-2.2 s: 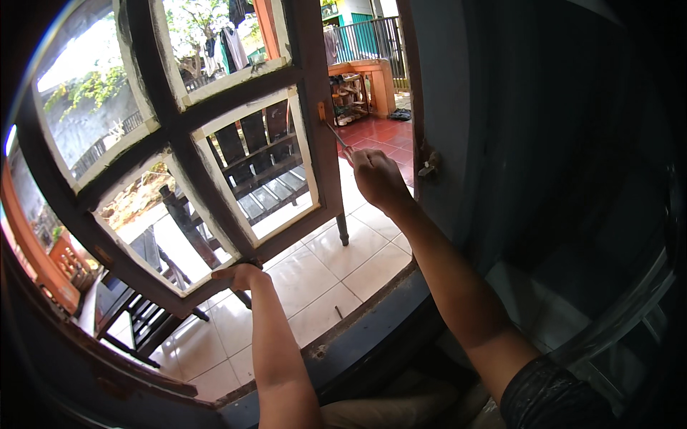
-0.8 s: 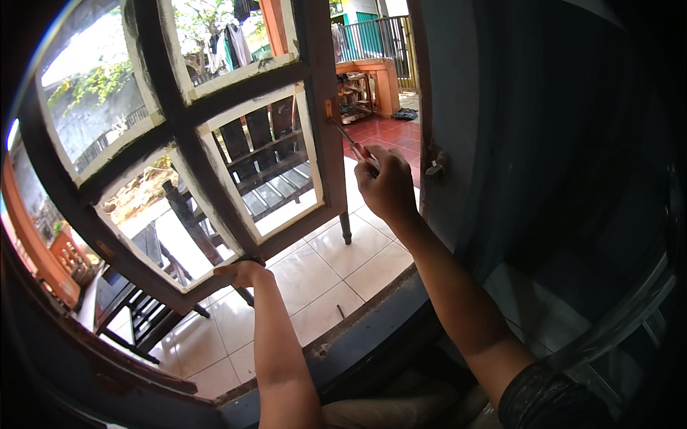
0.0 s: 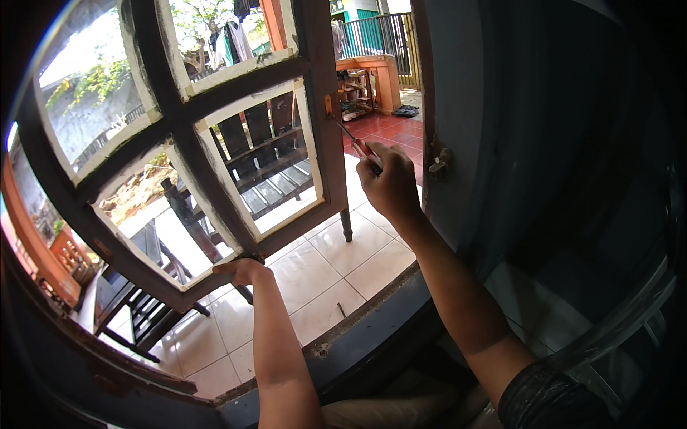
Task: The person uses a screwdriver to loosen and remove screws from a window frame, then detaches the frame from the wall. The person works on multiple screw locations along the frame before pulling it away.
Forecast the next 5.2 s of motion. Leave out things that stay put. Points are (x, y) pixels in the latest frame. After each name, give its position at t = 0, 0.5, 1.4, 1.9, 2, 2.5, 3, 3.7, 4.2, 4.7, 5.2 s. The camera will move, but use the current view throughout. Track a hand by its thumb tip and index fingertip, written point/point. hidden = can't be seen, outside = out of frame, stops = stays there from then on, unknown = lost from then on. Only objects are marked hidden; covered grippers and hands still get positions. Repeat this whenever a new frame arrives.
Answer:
red-handled screwdriver: (359, 145) (360, 145) (361, 144) (361, 146) (363, 144) (352, 140) (353, 139) (361, 147) (364, 140) (365, 139) (369, 123)
wooden window sash with glass panes: (179, 119) (179, 120) (181, 119) (179, 118) (181, 117) (180, 120) (181, 121) (194, 114) (210, 102) (212, 100) (208, 105)
right hand: (366, 161)/(367, 150) (367, 159)/(369, 150) (368, 157)/(371, 141) (366, 160)/(374, 162) (366, 156)/(379, 150) (358, 155)/(359, 145) (350, 154)/(366, 152) (368, 163)/(374, 152) (367, 155)/(371, 144) (369, 152)/(378, 140) (343, 127)/(354, 135)

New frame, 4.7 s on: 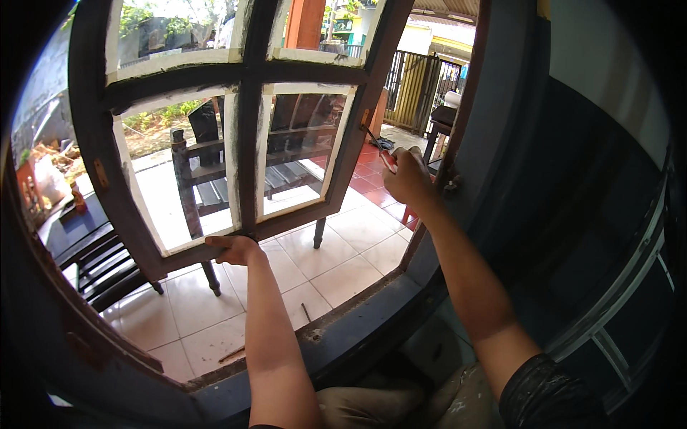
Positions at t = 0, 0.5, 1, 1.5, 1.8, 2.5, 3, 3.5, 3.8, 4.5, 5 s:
red-handled screwdriver: (384, 156) (394, 143) (384, 133) (381, 132) (375, 130) (378, 132) (380, 128) (381, 129) (382, 132) (377, 127) (381, 126)
right hand: (386, 167)/(394, 160) (371, 140)/(378, 150) (365, 127)/(366, 134) (361, 125)/(366, 134) (359, 127)/(363, 134) (361, 130)/(366, 129) (364, 126)/(370, 128) (366, 125)/(371, 127) (365, 127)/(370, 133) (362, 124)/(371, 128) (362, 111)/(371, 136)

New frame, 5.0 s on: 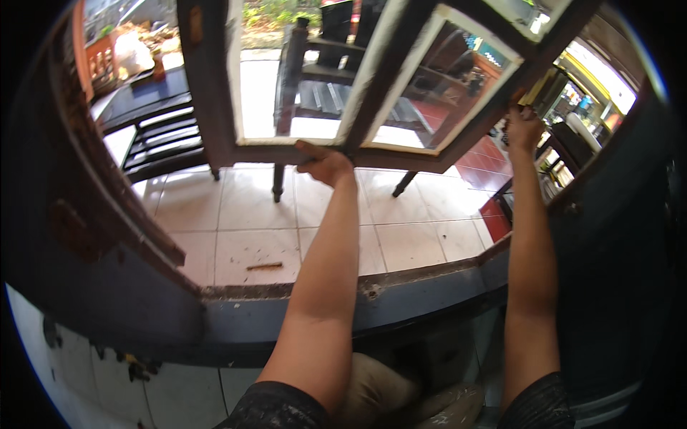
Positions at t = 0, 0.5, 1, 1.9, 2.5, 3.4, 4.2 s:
red-handled screwdriver: (524, 114) (535, 118) (534, 126) (534, 114) (532, 116) (529, 122) (529, 108)
wooden window sash with glass panes: (422, 5) (423, 25) (428, 24) (433, 13) (426, 20) (406, 20) (437, 0)
left hand: (297, 141)/(300, 167) (306, 139)/(310, 157) stops
right hand: (513, 89)/(509, 118) (517, 105)/(527, 108) (523, 103)/(521, 109) (520, 105)/(524, 109) (516, 100)/(522, 110) (514, 106)/(514, 111) (511, 98)/(520, 113)

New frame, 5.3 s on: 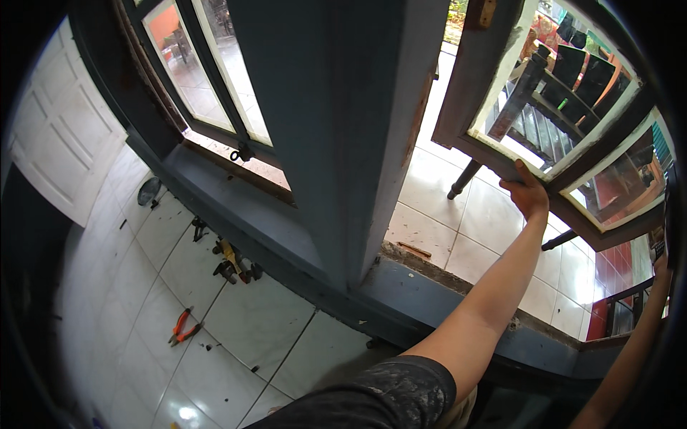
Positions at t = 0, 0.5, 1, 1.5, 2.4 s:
wooden window sash with glass panes: (627, 105) (630, 104) hidden (642, 85) (626, 91)

